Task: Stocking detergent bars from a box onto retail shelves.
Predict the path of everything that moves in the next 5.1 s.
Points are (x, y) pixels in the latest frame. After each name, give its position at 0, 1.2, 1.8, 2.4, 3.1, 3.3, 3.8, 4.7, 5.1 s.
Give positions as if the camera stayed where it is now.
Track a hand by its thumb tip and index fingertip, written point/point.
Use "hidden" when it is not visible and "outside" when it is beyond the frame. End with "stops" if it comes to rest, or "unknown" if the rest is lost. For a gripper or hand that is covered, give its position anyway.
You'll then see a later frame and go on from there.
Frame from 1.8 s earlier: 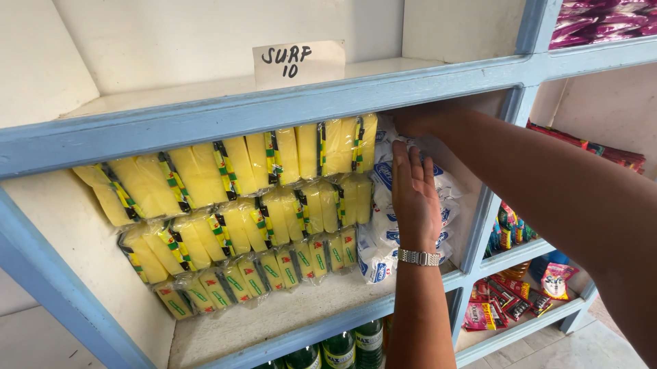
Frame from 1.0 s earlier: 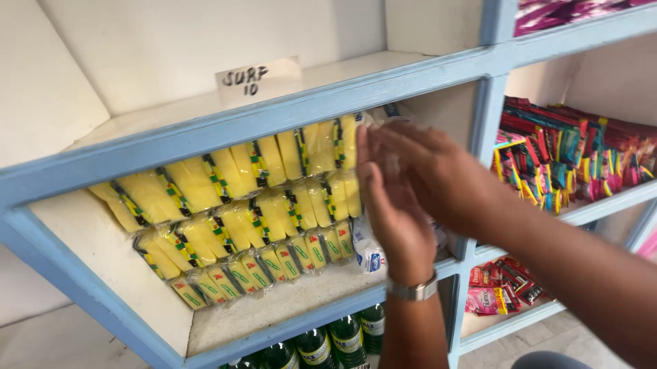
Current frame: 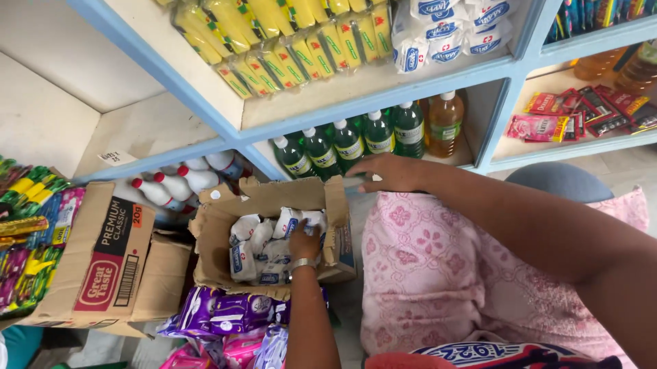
white Happy packet with blue logo: hidden hidden (330, 177) (430, 69) outside outside outside outside outside
left hand: (319, 226)/(308, 222) (317, 223)/(295, 216) (329, 181)/(329, 176) (415, 86)/(396, 80) outside outside outside outside outside
right hand: (360, 192)/(347, 176) (373, 183)/(362, 169) (371, 176)/(355, 137) (467, 87)/(478, 57) (533, 26)/outside outside outside outside outside

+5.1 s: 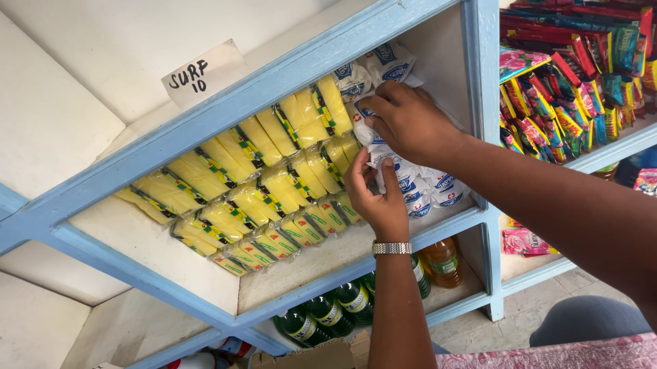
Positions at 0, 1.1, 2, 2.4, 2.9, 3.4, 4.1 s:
white Happy packet with blue logo: (366, 124) hidden hidden hidden hidden (349, 107) (349, 107)
white Happy packet with blue logo: hidden hidden hidden hidden (318, 352) (319, 306) (367, 182)
left hand: (389, 160)/(366, 149) (301, 306)/(300, 300) (355, 367)/(347, 354) (352, 367)/(353, 356) (314, 346)/(308, 339) (315, 319)/(299, 299) (379, 219)/(342, 182)
right hand: (370, 125)/(365, 106) (327, 325)/(310, 307) (353, 358)/(343, 344) (352, 358)/(342, 343) (350, 352)/(328, 330) (340, 323)/(322, 295) (393, 200)/(377, 185)

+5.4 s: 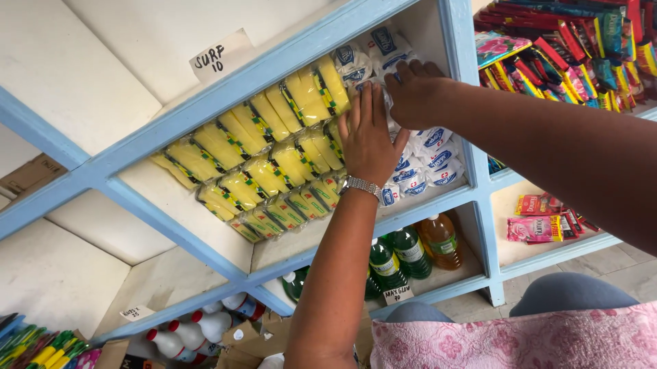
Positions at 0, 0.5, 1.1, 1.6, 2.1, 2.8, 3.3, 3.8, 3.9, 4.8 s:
white Happy packet with blue logo: (395, 84) hidden hidden hidden hidden hidden (448, 96) stops
white Happy packet with blue logo: hidden hidden hidden hidden hidden (311, 359) (311, 338) (346, 305) (350, 289) (409, 112)
left hand: (409, 127)/(375, 85) (399, 197)/(375, 158) (289, 305)/(293, 300) (333, 338)/(337, 331) outside/(340, 340) outside/(329, 356) (315, 340)/(298, 344) (339, 324)/(326, 305) (349, 313)/(329, 291) (419, 162)/(391, 128)
right hand: (403, 120)/(390, 86) (421, 122)/(406, 102) (342, 290)/(305, 283) (347, 335)/(306, 329) (355, 334)/(317, 328) (351, 334)/(321, 324) (361, 340)/(325, 328) (373, 328)/(347, 302) (379, 311)/(353, 285) (427, 156)/(414, 117)

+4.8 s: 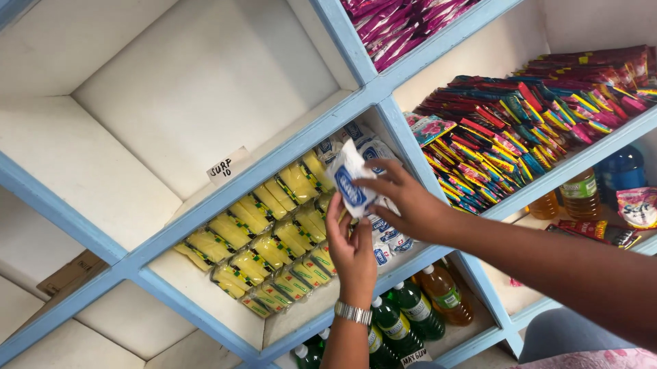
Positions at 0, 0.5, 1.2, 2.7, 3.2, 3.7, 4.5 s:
white Happy packet with blue logo: (351, 181) (348, 151) hidden hidden hidden hidden hidden
left hand: (368, 220)/(341, 195) (361, 180)/(332, 149) (356, 180)/(327, 156) unknown
right hand: (372, 214)/(354, 186) (358, 159)/(348, 137) (328, 154)/(334, 153) (354, 334)/(342, 329) outside/(326, 368) outside outside

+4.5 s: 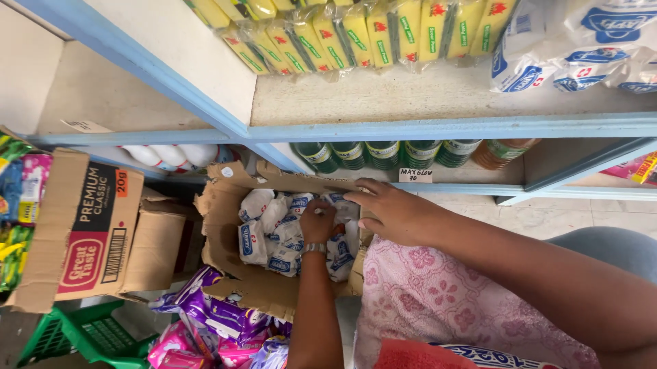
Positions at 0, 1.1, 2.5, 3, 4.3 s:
left hand: (333, 207)/(326, 206) (385, 172)/(355, 147) unknown
right hand: (363, 225)/(347, 196) (499, 225)/(530, 149) outside unknown

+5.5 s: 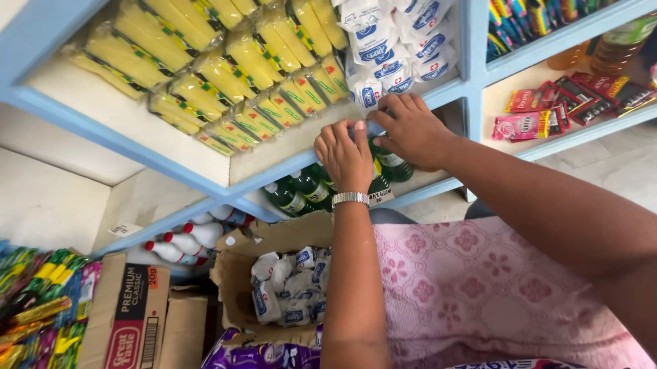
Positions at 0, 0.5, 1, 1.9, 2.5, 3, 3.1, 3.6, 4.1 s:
white Happy packet with blue logo: hidden hidden hidden hidden hidden hidden hidden (320, 261) (313, 236)
left hand: (362, 124)/(352, 127) (379, 138)/(359, 125) (376, 156)/(358, 133) (347, 189)/(346, 176) (333, 281)/(320, 266) (322, 278)/(311, 280) (320, 280)/(308, 279) (336, 272)/(306, 263) (309, 240)/(310, 229)
right hand: (379, 143)/(373, 115) (394, 143)/(385, 117) (400, 154)/(384, 124) (372, 174)/(353, 159) (361, 211)/(347, 206) (364, 204)/(356, 201) stops

